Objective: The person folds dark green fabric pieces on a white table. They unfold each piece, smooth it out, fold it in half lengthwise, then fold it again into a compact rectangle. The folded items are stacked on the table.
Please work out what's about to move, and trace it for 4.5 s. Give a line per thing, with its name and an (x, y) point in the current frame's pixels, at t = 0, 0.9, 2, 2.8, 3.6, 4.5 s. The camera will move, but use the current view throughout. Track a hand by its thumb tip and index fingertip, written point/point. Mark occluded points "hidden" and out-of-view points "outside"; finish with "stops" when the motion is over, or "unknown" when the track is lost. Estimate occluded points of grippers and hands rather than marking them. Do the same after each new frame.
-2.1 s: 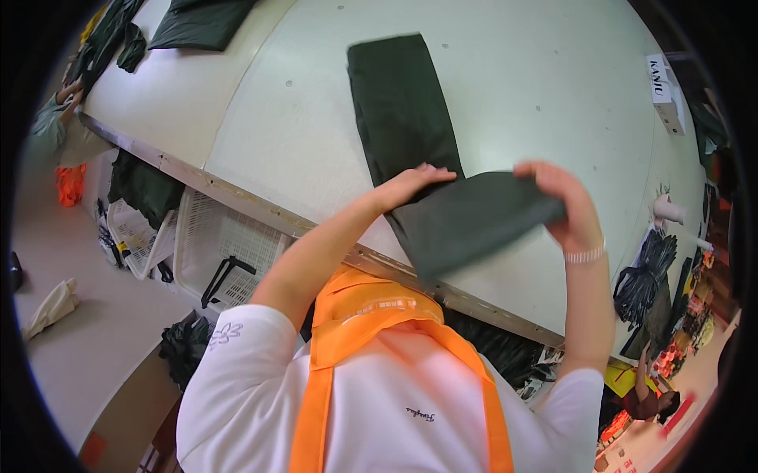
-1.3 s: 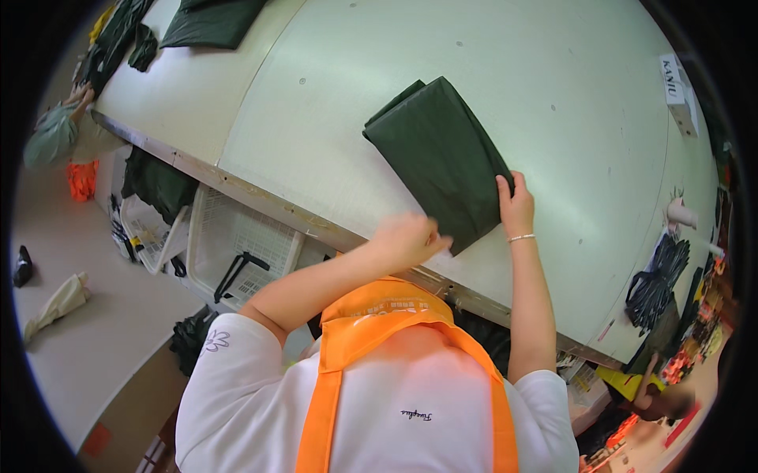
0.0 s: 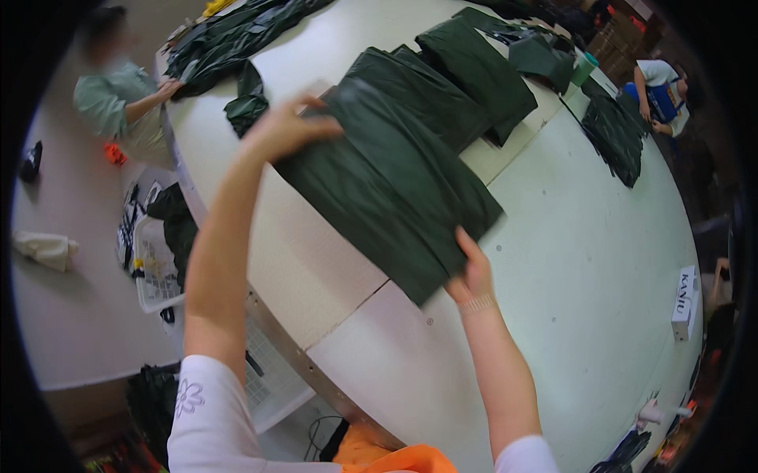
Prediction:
dark green pants: (388, 189) (353, 147) (382, 185) stops
dark green pants: hidden hidden hidden outside outside (481, 426)
left hand: (336, 135)/(323, 108) (341, 151)/(301, 132) (489, 457)/(514, 441) outside (510, 418)/(510, 395) (372, 410)/(348, 393)
right hand: (461, 233)/(441, 218) (423, 107)/(431, 88) outside outside outside (531, 438)/(542, 424)

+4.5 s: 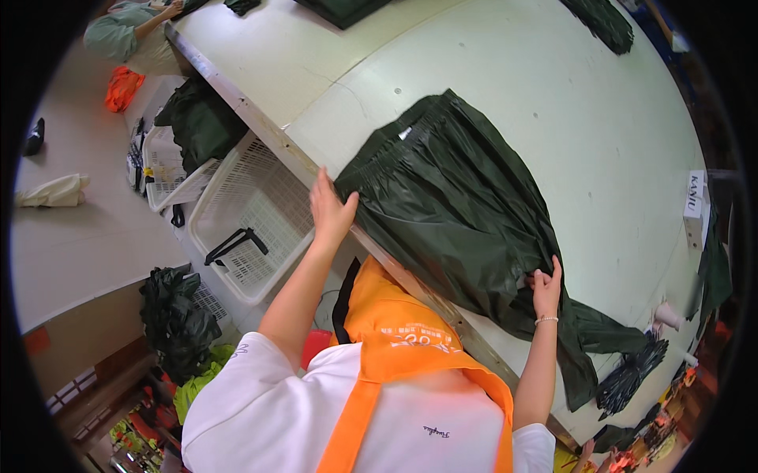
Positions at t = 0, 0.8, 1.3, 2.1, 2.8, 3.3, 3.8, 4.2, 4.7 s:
dark green pants: (474, 225) (516, 264) (492, 232) (477, 224) (480, 226) (484, 241) (470, 239) (454, 235) (477, 264)
left hand: (349, 193)/(323, 168) (411, 165)/(412, 145) (371, 138)/(369, 137) (376, 136)/(368, 141) (294, 287)/(291, 293) (365, 241)/(363, 207) (398, 242)/(408, 222) (416, 199)/(428, 167) (403, 185)/(419, 157)
right hand: (540, 272)/(550, 257) (531, 284)/(550, 269) (395, 195)/(409, 165) (368, 191)/(383, 163) (373, 186)/(383, 158) (569, 264)/(580, 260) (530, 277)/(544, 277) (535, 349)/(573, 328) (543, 392)/(540, 399)

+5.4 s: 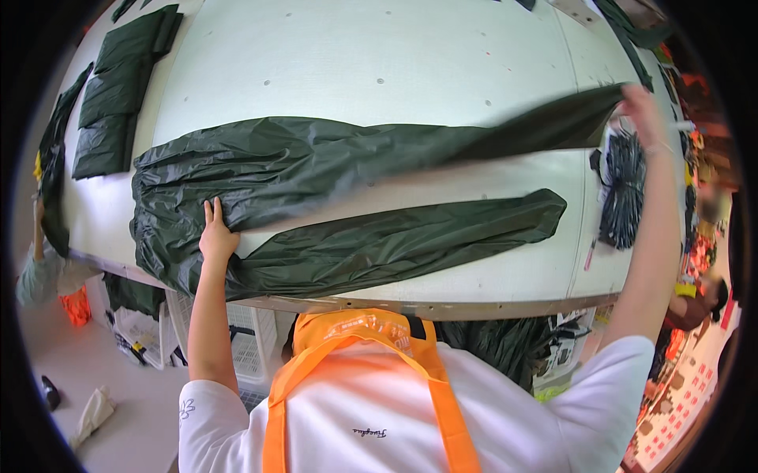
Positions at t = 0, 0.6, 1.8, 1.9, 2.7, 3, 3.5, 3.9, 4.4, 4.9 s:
dark green pants: (326, 183) (322, 203) (371, 210) (367, 205) (324, 277) (377, 194) (382, 173) (418, 169) (397, 183) (346, 188)
left hand: (232, 232)/(214, 196) (228, 235)/(211, 207) (147, 267)/(151, 255) (149, 269)/(152, 260) (114, 272)/(118, 267) (106, 187)/(115, 174) (229, 230)/(218, 207) (226, 223)/(220, 198) (233, 258)/(226, 225) (239, 260)/(233, 233)
right hand: (627, 89)/(622, 89) (580, 231)/(578, 228) (553, 235)/(566, 229) (548, 219)/(562, 211) (659, 308)/(659, 292) (655, 173)/(654, 174) (551, 199)/(559, 200) (602, 121)/(605, 127) (583, 219)/(576, 218) (567, 253)/(565, 262)

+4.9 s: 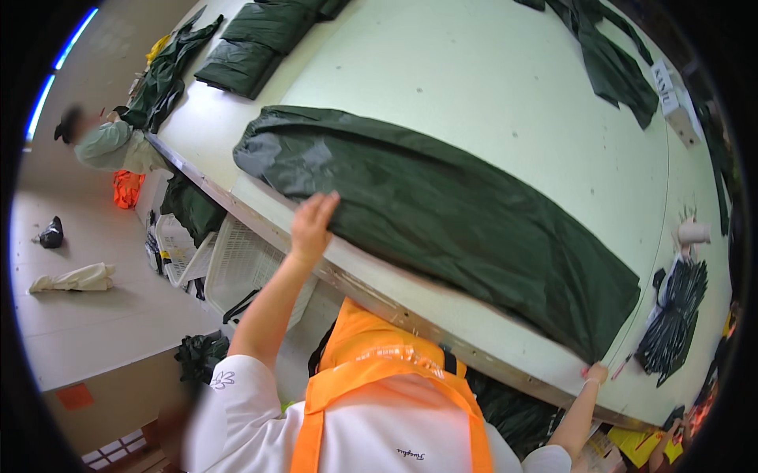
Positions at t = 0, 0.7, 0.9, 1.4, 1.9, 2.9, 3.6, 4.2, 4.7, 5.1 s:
dark green pants: (444, 213) (382, 190) (361, 177) (362, 165) (376, 202) (452, 253) (514, 291) (478, 282) (461, 249) (438, 225)
left hand: (324, 225)/(335, 196) (280, 119)/(275, 112) (270, 121)/(259, 124) (266, 121)/(275, 137) (276, 121)/(274, 138) (372, 250)/(389, 213) (360, 241)/(376, 198) (380, 240)/(396, 198) (310, 223)/(328, 191) (304, 187)/(327, 173)
right hand: (599, 359)/(594, 367) (428, 159)/(439, 157) (401, 166)/(413, 168) (378, 179)/(383, 144) (382, 153)/(384, 139) (480, 230)/(514, 223) (607, 313)/(614, 310) (546, 289)/(563, 274) (538, 373)/(544, 351) (508, 339)/(518, 306)

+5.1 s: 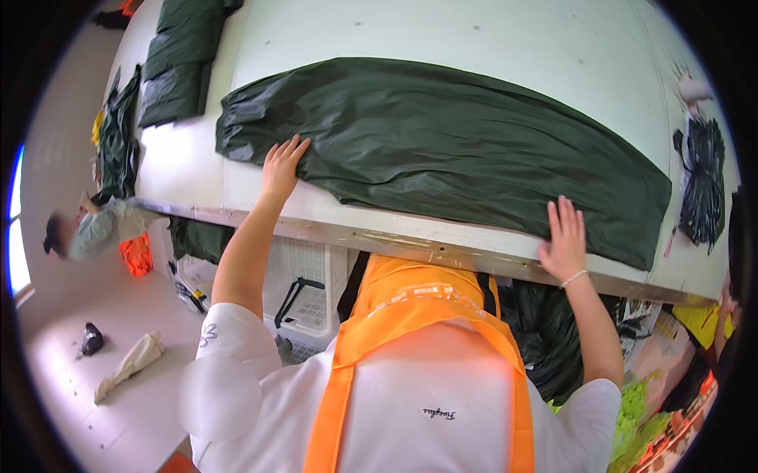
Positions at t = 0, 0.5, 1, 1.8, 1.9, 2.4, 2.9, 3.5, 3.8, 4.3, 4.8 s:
dark green pants: (438, 144) (435, 132) (455, 138) (417, 167) (422, 165) (393, 165) (330, 164) (443, 157) (480, 165) (529, 168) (462, 147)
left hand: (290, 164)/(306, 140) (280, 146)/(289, 141) (293, 182)/(298, 170) (273, 177)/(272, 178) (275, 168)/(274, 170) (285, 166)/(283, 169) (245, 196)/(232, 170) (267, 161)/(252, 142) (343, 165)/(324, 134) (331, 153)/(315, 122) (483, 163)/(481, 125)
right hand: (554, 241)/(553, 202) (506, 214)/(507, 175) (595, 223)/(595, 194) (632, 201)/(634, 205) (626, 184)/(639, 194) (579, 128)/(578, 102) (366, 176)/(348, 145) (342, 179)/(329, 148) (457, 147)/(465, 127) (636, 190)/(652, 180) (588, 203)/(582, 198)

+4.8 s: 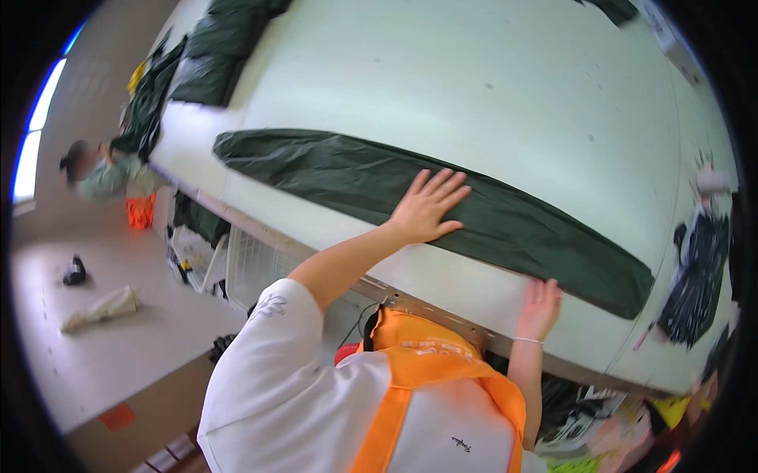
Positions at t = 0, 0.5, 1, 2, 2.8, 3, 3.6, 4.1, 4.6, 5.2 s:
dark green pants: (444, 203) (436, 199) (337, 180) (368, 191) (360, 179) (360, 174) (366, 164) (393, 174) (311, 155) (210, 65)
left hand: (460, 224)/(468, 186) (463, 222)/(468, 196) (251, 157)/(265, 159) (263, 157)/(270, 165) (289, 144)/(283, 121) (354, 164)/(352, 134) (348, 197)/(373, 200) (360, 203)/(346, 204) (277, 150)/(291, 148) (180, 78)/(186, 77)
right hand: (561, 285)/(559, 278) (694, 234)/(690, 231) (322, 233)/(308, 209) (504, 166)/(506, 182) (473, 204)/(482, 178) (476, 213)/(486, 196) (378, 75)/(383, 110) (434, 192)/(452, 186) (347, 143)/(354, 136) (332, 117)/(329, 116)

